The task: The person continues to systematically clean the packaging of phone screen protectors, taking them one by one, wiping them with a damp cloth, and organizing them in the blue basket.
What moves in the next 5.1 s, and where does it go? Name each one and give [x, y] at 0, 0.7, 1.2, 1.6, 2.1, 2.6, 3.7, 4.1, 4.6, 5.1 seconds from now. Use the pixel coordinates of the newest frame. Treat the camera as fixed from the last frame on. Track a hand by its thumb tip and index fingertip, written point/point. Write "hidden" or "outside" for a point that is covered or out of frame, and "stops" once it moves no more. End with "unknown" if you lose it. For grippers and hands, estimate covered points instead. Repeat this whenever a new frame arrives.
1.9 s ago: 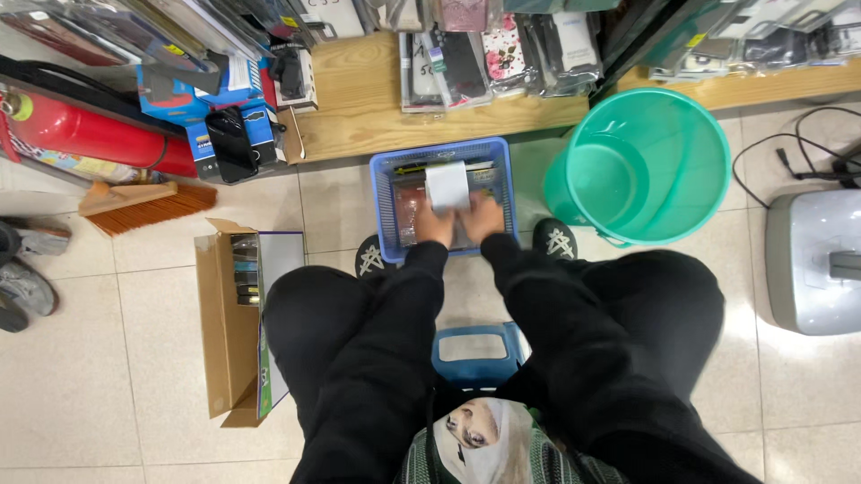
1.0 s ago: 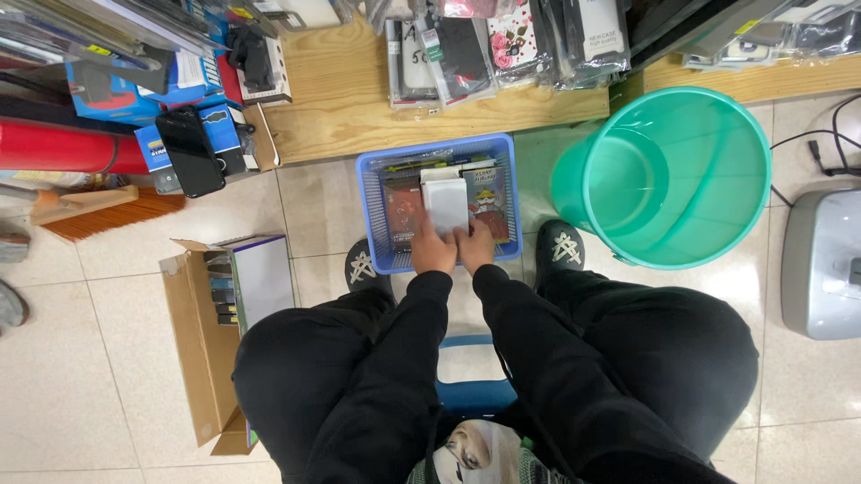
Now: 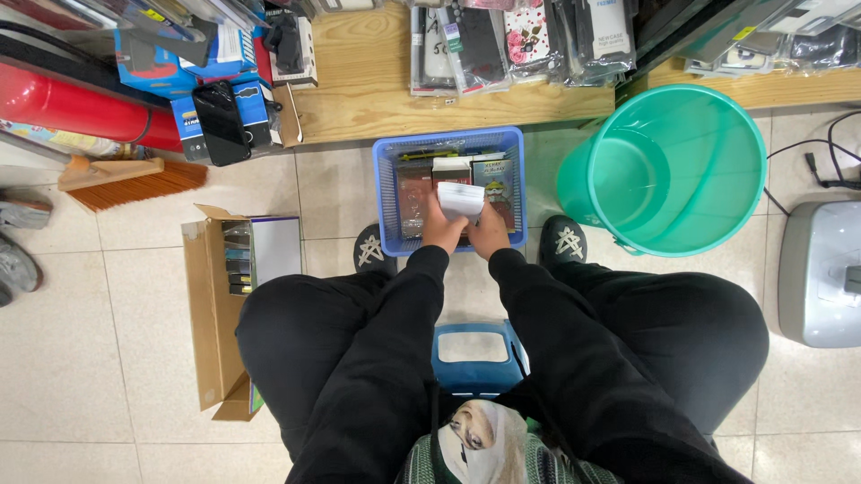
stack of white screen protector sleeves: [460, 203] [456, 199] [464, 222] [429, 202] [423, 198] [432, 198] [443, 184] [445, 179] [447, 176] [448, 172]
left hand: [465, 222]/[444, 190] [462, 211]/[442, 190] [472, 198]/[475, 175] [453, 217]/[437, 144] [428, 208]/[394, 134] [412, 203]/[390, 137] [394, 192]/[379, 133] [392, 187]/[374, 133] [380, 180]/[365, 129] [363, 180]/[362, 136]
right hand: [462, 217]/[469, 196] [464, 214]/[474, 208] [457, 212]/[458, 200] [446, 241]/[447, 235] [451, 237]/[443, 246] [455, 237]/[445, 251] [478, 222]/[458, 242] [482, 220]/[460, 240] [492, 211]/[468, 233] [502, 206]/[479, 225]

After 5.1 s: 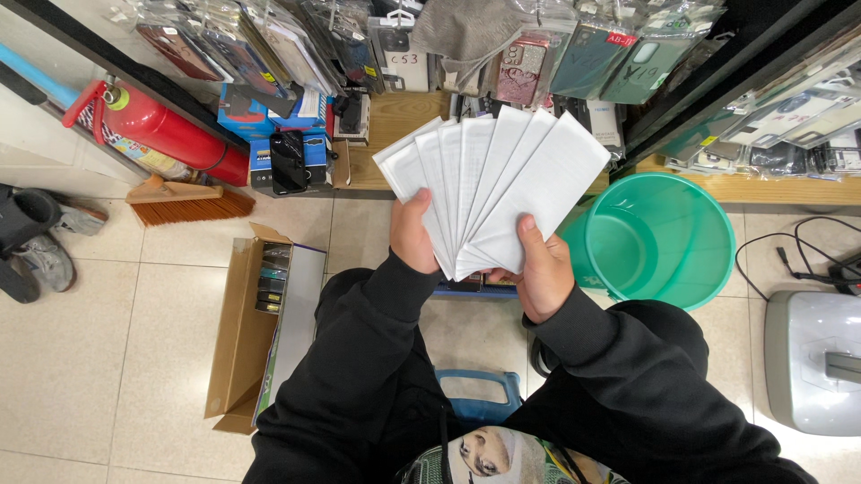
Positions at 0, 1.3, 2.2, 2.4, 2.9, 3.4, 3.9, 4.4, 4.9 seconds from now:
stack of white screen protector sleeves: [487, 190] [496, 180] [510, 178] [475, 199] [472, 200] [455, 182] [443, 187] [558, 140] [671, 140]
left hand: [427, 186]/[425, 161] [428, 168]/[430, 160] [434, 186]/[461, 154] [450, 195]/[457, 165] [477, 219]/[445, 168] [454, 189]/[436, 156] [485, 201]/[413, 157] [544, 177]/[510, 101] [491, 278]/[450, 249]
right hand: [526, 217]/[505, 234] [539, 207]/[517, 220] [517, 218]/[536, 213] [493, 236]/[525, 192] [562, 194]/[507, 190] [468, 237]/[485, 222] [467, 231]/[474, 208] [535, 185]/[546, 177] [596, 177]/[598, 182]

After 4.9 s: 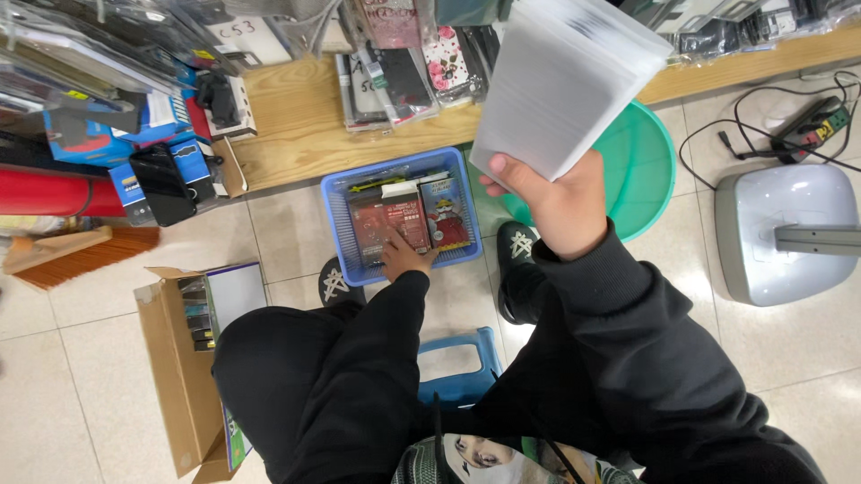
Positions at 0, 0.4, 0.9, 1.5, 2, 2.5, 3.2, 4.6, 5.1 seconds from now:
stack of white screen protector sleeves: [565, 91] [555, 94] [522, 145] [532, 126] [549, 150] [515, 202] [505, 199] [420, 249] [397, 266]
red screen protector box with ape picture: [406, 225] [406, 206] [414, 166] [412, 195] [360, 209] [396, 239] [393, 261] [411, 264] [399, 254]
left hand: [437, 249]/[385, 231] [434, 245]/[386, 207] [458, 249]/[375, 164] [418, 272]/[382, 212] [351, 249]/[336, 215] [397, 263]/[372, 247] [396, 270]/[366, 246] [400, 282]/[367, 230] [390, 278]/[363, 236]
right hand: [488, 158]/[493, 162] [483, 151]/[488, 150] [460, 216]/[473, 177] [470, 200]/[479, 146] [479, 221]/[478, 161] [444, 256]/[447, 216] [427, 253]/[437, 223] [426, 278]/[437, 218] [419, 265]/[417, 264]

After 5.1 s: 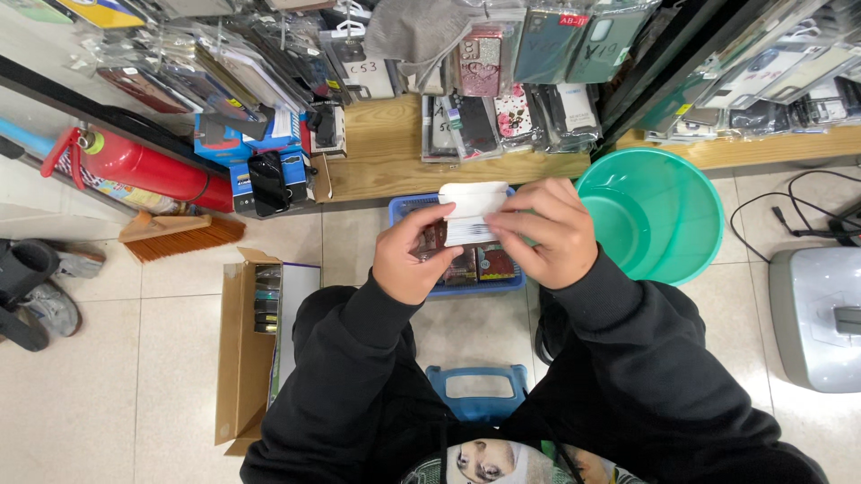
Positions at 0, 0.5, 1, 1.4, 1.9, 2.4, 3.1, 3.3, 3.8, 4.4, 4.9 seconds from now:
red screen protector box with ape picture: [468, 234] [471, 235] [470, 236] [466, 236] [465, 239] [464, 234] [471, 283] [471, 285] [469, 293] stops
left hand: [460, 247]/[447, 205] [458, 247]/[445, 214] [447, 242]/[441, 218] [443, 237]/[440, 226] [428, 238]/[435, 234] [439, 239]/[420, 231] [451, 230]/[422, 197] [441, 229]/[454, 213] [447, 231]/[456, 232] [446, 230]/[458, 236] [439, 222]/[457, 243]
right hand: [493, 224]/[491, 224] [481, 243]/[480, 228] [470, 252]/[476, 228] [474, 246]/[475, 240] [473, 248]/[475, 250] [476, 244]/[512, 228] [496, 215]/[504, 190] [503, 218]/[491, 204] [498, 225]/[484, 225] [499, 222]/[493, 228] [489, 239]/[493, 235]

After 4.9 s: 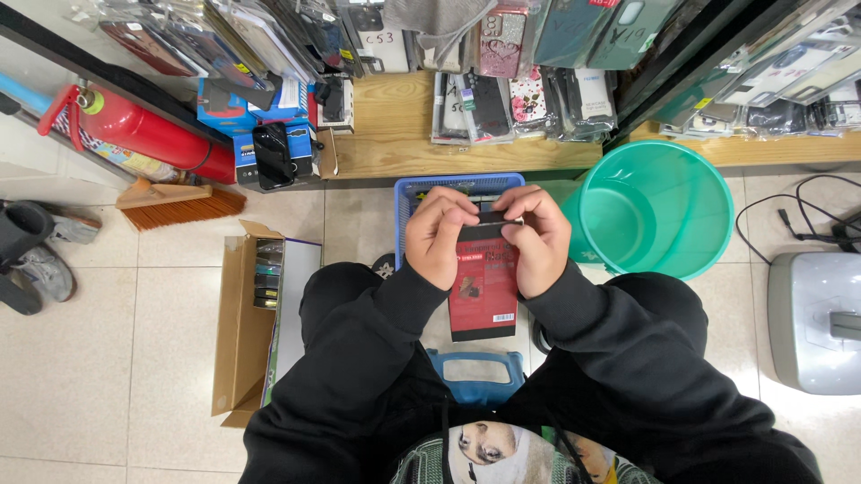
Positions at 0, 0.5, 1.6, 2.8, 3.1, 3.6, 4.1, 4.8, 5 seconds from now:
red screen protector box with ape picture: [482, 278] [479, 218] [377, 185] [436, 197] [483, 260] [431, 190] [476, 261] [475, 268] [478, 252]
gray cleaning cloth: [437, 13] [437, 13] [444, 17] [435, 259] [487, 156] [447, 247] [501, 173] [521, 211] [526, 183]
left hand: [459, 204]/[474, 226] [502, 239]/[477, 166] [325, 136]/[365, 107] [387, 172]/[421, 132] [458, 197]/[485, 175] [382, 166]/[449, 148] [455, 215]/[486, 182] [492, 258]/[508, 230] [472, 245]/[498, 210]
right hand: [506, 225]/[510, 221] [495, 192]/[507, 186] [462, 20]/[472, 5] [428, 312]/[409, 246] [487, 208]/[481, 139] [437, 318]/[416, 258] [492, 241]/[490, 167] [527, 276]/[487, 222] [547, 205]/[507, 172]

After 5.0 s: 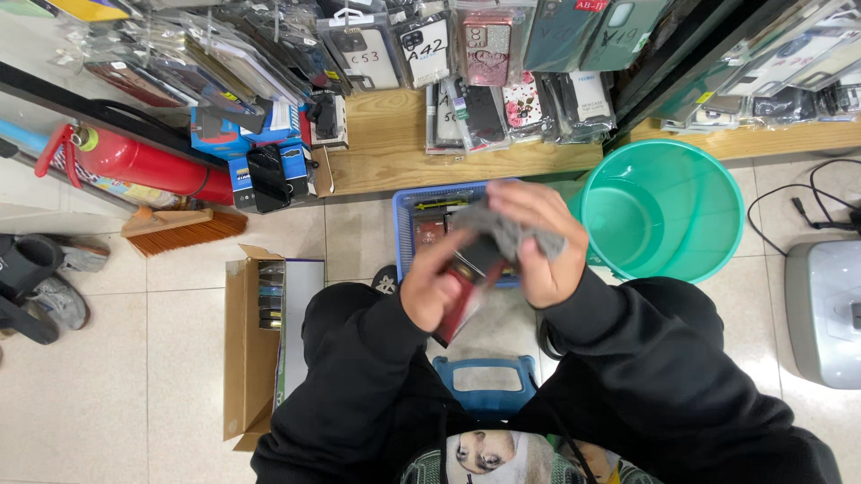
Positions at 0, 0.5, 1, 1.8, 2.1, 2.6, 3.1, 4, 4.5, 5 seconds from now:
red screen protector box with ape picture: [467, 286] [386, 214] [452, 266] [354, 203] [355, 191] [468, 263] [369, 190] [390, 186] [399, 191] [372, 184]
gray cleaning cloth: [504, 229] [452, 295] [489, 234] [455, 264] [465, 259] [487, 199] [422, 296] [481, 253] [487, 253] [496, 232]
left hand: [459, 282]/[486, 238] [332, 195]/[373, 174] [412, 217]/[432, 215] [290, 183]/[329, 162] [295, 187]/[340, 150] [445, 221]/[448, 184] [315, 191]/[369, 150] [435, 212]/[364, 159] [436, 225]/[368, 171] [352, 175]/[352, 167]
right hand: [532, 241]/[492, 202] [474, 362]/[444, 281] [501, 279]/[481, 209] [467, 270]/[435, 247] [485, 240]/[461, 246] [457, 283]/[443, 206] [421, 369]/[388, 322] [517, 201]/[474, 193] [519, 202]/[476, 192] [526, 248]/[536, 222]

